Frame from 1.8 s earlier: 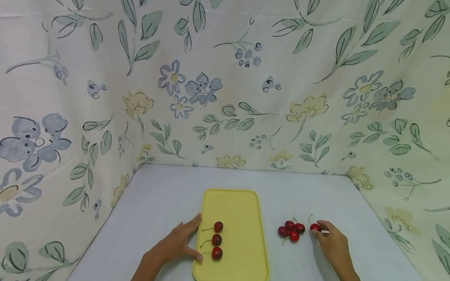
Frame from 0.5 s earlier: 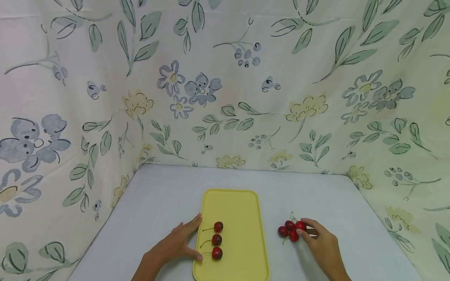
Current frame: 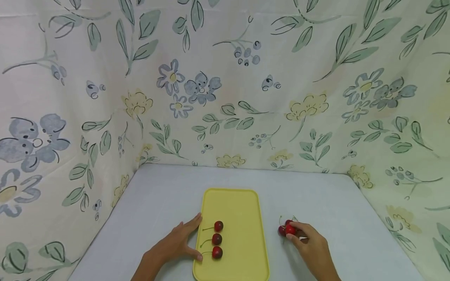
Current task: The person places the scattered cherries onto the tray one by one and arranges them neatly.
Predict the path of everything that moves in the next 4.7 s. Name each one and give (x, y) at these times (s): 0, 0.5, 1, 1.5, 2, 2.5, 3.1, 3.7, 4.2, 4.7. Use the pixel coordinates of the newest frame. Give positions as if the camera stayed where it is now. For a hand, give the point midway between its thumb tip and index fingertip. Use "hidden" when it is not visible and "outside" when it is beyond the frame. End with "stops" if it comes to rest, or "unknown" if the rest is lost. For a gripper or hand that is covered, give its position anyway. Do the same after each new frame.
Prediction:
red cherry: (290, 230) (278, 237) (259, 249) (243, 257) (229, 265) (219, 270) (215, 273) stops
right hand: (288, 231) (275, 240) (257, 252) (240, 260) (226, 268) (214, 274) (211, 276) (221, 266) (238, 251) (256, 245)

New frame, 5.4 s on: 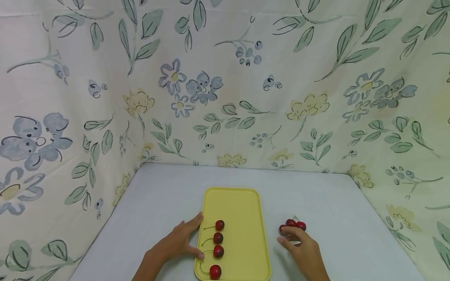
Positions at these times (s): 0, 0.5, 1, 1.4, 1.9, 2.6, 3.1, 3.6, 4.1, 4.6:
red cherry: hidden hidden (295, 233) (295, 235) (293, 238) (293, 235) (289, 232) (282, 229) (273, 227) (266, 226)
right hand: (279, 236) (290, 231) (293, 231) (293, 234) (291, 239) (292, 238) (287, 233) (280, 231) (271, 228) (263, 228)

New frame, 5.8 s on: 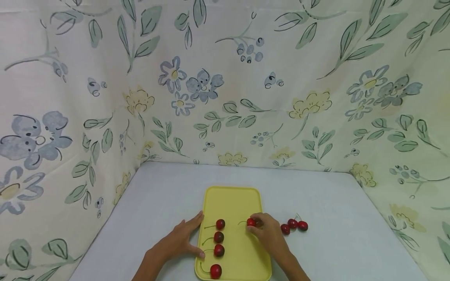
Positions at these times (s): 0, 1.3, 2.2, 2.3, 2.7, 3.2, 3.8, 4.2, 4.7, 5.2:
right hand: (248, 225) (247, 227) (257, 225) (259, 225) (271, 224) (281, 228) (282, 235) (283, 236) (286, 232) (286, 231)

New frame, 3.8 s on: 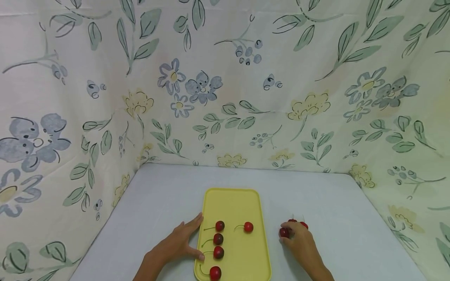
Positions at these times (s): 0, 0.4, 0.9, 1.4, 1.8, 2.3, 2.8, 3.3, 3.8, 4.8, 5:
dark red cherry: (284, 233) (285, 233) (288, 232) (287, 230) (285, 231) (283, 231) (277, 232) (269, 233) (261, 235) (251, 238) (250, 239)
right hand: (282, 236) (282, 237) (286, 234) (286, 232) (283, 233) (282, 234) (275, 235) (267, 236) (259, 238) (248, 242) (248, 243)

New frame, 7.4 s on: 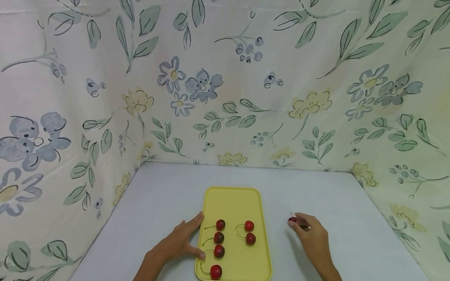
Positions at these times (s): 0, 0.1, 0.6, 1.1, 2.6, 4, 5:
red cherry: (304, 225) (304, 225) (304, 225) (304, 225) (310, 226) (294, 225) (276, 234)
right hand: (293, 221) (296, 220) (304, 219) (304, 222) (309, 226) (292, 226) (273, 237)

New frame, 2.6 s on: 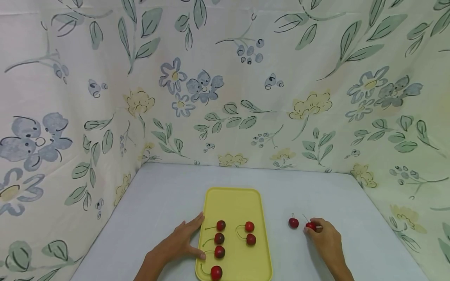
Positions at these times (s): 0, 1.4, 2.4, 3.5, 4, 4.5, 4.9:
red cherry: (311, 227) (295, 226) (277, 235) (258, 250) (253, 253) stops
right hand: (309, 227) (293, 227) (274, 238) (254, 253) (250, 256) stops

